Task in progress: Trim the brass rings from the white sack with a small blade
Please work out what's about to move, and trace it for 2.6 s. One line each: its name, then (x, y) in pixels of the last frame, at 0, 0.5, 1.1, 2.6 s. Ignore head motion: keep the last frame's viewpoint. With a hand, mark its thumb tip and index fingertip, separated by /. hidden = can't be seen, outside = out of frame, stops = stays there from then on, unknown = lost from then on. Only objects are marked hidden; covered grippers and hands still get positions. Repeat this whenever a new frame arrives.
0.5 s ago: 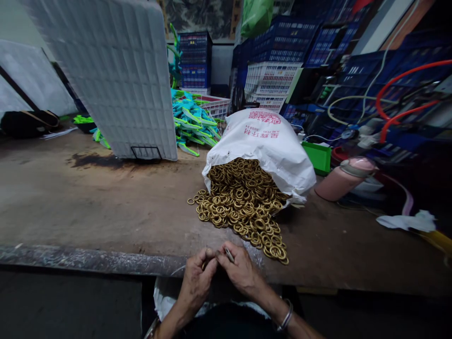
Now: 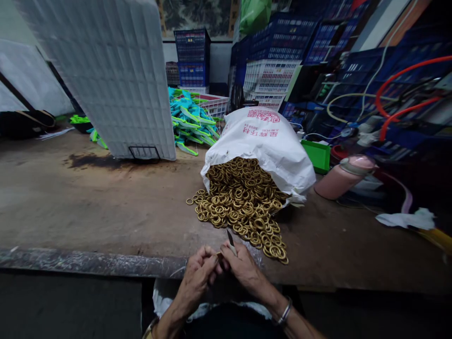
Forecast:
small blade with white handle: (231, 243) (225, 258) (230, 244) (229, 233)
left hand: (220, 253)/(218, 262) (216, 254)/(213, 261) (216, 258)/(212, 264) (204, 254)/(205, 262)
right hand: (223, 247)/(225, 261) (230, 266)/(219, 260) (243, 253)/(233, 247) (237, 238)/(230, 236)

